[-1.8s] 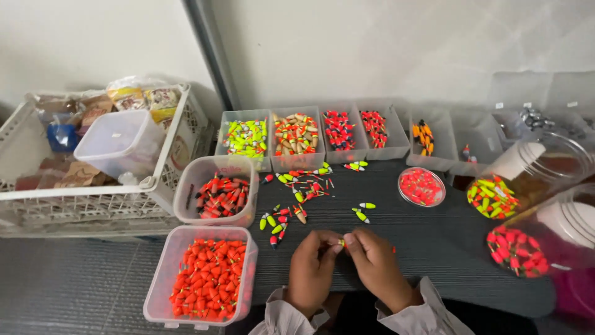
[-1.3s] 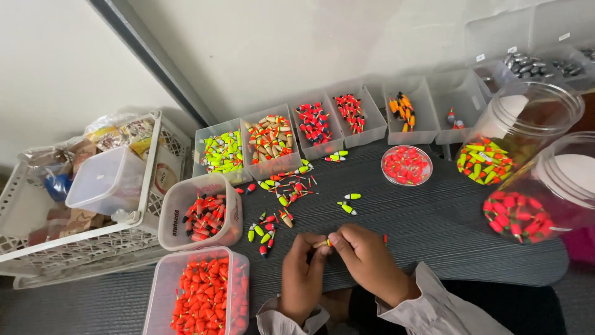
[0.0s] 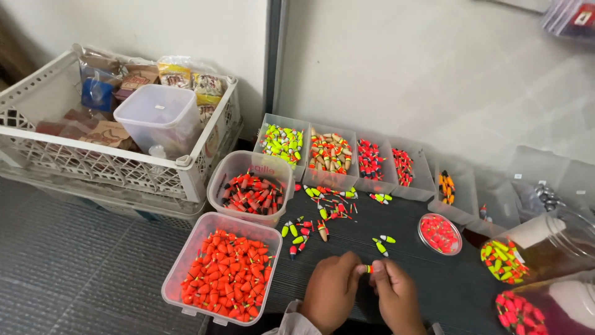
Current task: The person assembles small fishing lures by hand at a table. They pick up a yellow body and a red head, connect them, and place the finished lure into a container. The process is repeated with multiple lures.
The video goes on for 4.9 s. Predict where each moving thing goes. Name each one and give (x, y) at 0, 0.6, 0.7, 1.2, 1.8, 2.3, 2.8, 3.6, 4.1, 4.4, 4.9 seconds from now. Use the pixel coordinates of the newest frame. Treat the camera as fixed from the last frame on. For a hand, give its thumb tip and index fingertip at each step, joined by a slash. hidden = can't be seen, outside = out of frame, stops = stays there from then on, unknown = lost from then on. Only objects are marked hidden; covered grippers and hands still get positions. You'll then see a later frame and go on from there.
tan wooden float with orange tip: (364, 269) (361, 197) (344, 160) hidden hidden hidden hidden hidden hidden hidden hidden
small red float: (297, 187) hidden hidden hidden (366, 243) (360, 276) (362, 276) (364, 275) (454, 239) hidden hidden
tan wooden float with orange tip: (323, 231) (323, 231) (323, 231) (323, 231) (323, 231) (323, 231) (323, 231) (323, 231) (323, 231) (321, 227) (352, 248)
left hand: (362, 267)/(356, 275) (356, 266)/(343, 237) (359, 271)/(350, 242) (359, 280)/(350, 262) (351, 260)/(341, 250) (359, 269)/(357, 277) (369, 268)/(365, 279) (369, 273)/(361, 276) (357, 258)/(348, 245) (330, 233)/(318, 228) (364, 252)/(359, 245)
right hand: (377, 264)/(374, 284) (373, 190)/(375, 211) (357, 164)/(360, 169) (291, 191)/(298, 193) (363, 247)/(363, 239) (370, 271)/(370, 276) (386, 271)/(380, 282) (373, 269)/(369, 284) (451, 240)/(454, 231) (445, 250)/(441, 245) (447, 263)/(442, 254)

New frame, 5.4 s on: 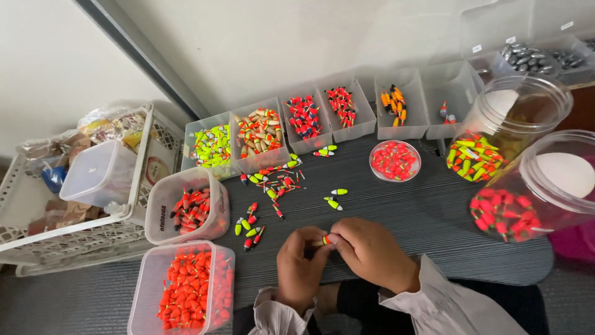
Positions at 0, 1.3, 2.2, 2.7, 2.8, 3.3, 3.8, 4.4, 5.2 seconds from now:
tan wooden float with orange tip: (323, 241) (296, 183) hidden hidden hidden hidden hidden hidden hidden
small red float: (253, 207) (253, 207) (277, 226) (295, 240) (310, 237) (319, 241) (320, 245) hidden hidden
slim red and black float: (278, 211) (278, 211) (278, 211) (278, 211) (278, 211) (278, 211) (278, 211) (278, 211) (324, 232)
left hand: (331, 245)/(321, 238) (300, 236)/(294, 215) (311, 249)/(306, 244) (264, 246)/(287, 259) (286, 239)/(292, 260) (316, 242)/(316, 248) (314, 243)/(317, 258) (298, 232)/(291, 225) (311, 221)/(320, 228)
right hand: (332, 238)/(336, 241) (299, 179)/(309, 187) (247, 213)/(246, 214) (287, 242)/(286, 241) (303, 241)/(303, 238) (321, 236)/(324, 247) (322, 243)/(326, 251) (388, 165)/(392, 162) (324, 243)/(321, 234)

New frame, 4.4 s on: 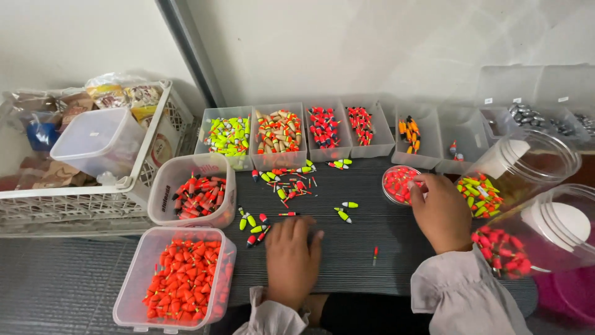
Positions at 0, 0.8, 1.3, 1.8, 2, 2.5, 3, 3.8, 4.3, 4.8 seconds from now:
slim red and black float: (289, 214) (338, 239) (339, 242) (339, 242) (340, 242) (341, 243) hidden hidden hidden hidden
red and navy float: hidden hidden hidden (298, 185) (298, 185) (298, 185) (298, 185) (316, 227) (344, 248) (344, 249)
left hand: (320, 233)/(313, 226) (337, 225)/(344, 233) (343, 231)/(341, 250) (335, 237)/(338, 247) (333, 238)/(332, 255) (329, 238)/(325, 254) (330, 246)/(329, 238) (299, 232)/(312, 245) (338, 249)/(338, 256) (345, 249)/(342, 255)
right hand: (414, 185)/(416, 183) (351, 247)/(349, 238) (360, 243)/(358, 243) (347, 246)/(345, 244) (345, 248)/(342, 248) (341, 250)/(338, 248) (352, 129)/(355, 112) (309, 236)/(307, 231) (350, 239)/(342, 231) (355, 243)/(348, 237)

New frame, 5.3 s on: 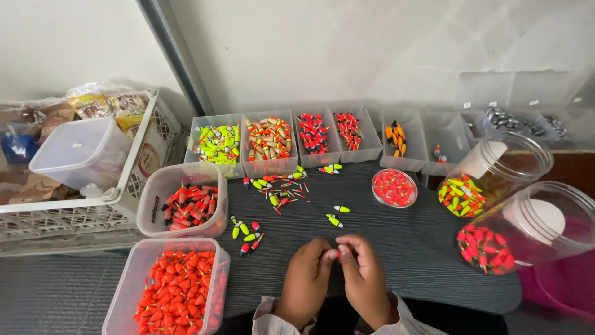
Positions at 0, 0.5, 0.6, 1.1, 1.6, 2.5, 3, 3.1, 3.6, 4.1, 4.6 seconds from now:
red and navy float: (337, 252) (330, 140) hidden hidden hidden hidden hidden hidden hidden hidden hidden
yellow float with white tip: (273, 199) (273, 199) (273, 199) (273, 199) (273, 199) (287, 232) (292, 214) (292, 211) (296, 196) stops
red and black float with stem: (256, 243) (256, 243) (256, 243) (256, 243) (256, 243) (256, 243) (256, 243) (256, 243) (255, 241) (283, 215) (299, 229)
left hand: (333, 250)/(332, 259) (325, 252)/(321, 237) (326, 254)/(323, 240) (326, 257)/(324, 247) (323, 259)/(322, 250) (282, 243)/(289, 255) (315, 259)/(311, 264) (330, 271)/(322, 269) (325, 269)/(324, 263) (297, 247)/(297, 243) (319, 250)/(319, 263)
right hand: (343, 248)/(338, 240) (327, 138)/(323, 133) (311, 136)/(313, 121) (297, 183)/(294, 185) (269, 199)/(271, 198) (282, 245)/(283, 241) (274, 220)/(270, 221) (267, 237)/(261, 235) (257, 239)/(248, 238) (289, 216)/(291, 214) (322, 253)/(321, 253)

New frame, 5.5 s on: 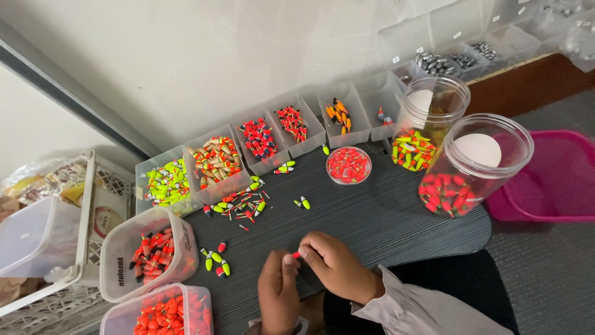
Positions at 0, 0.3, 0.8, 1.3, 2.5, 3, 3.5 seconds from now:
small red float: (277, 171) (277, 171) (277, 171) (277, 171) (277, 174) (292, 207) (313, 252)
left hand: (287, 256)/(298, 267) (287, 256)/(294, 255) (291, 257)/(296, 262) (290, 257)/(291, 267) (286, 265)/(283, 256) (266, 256)/(274, 271) (295, 262)/(294, 271)
right hand: (300, 249)/(305, 260) (300, 248)/(303, 259) (297, 249)/(302, 260) (293, 254)/(300, 261) (271, 180)/(276, 176) (277, 260)/(274, 254) (314, 245)/(312, 241)

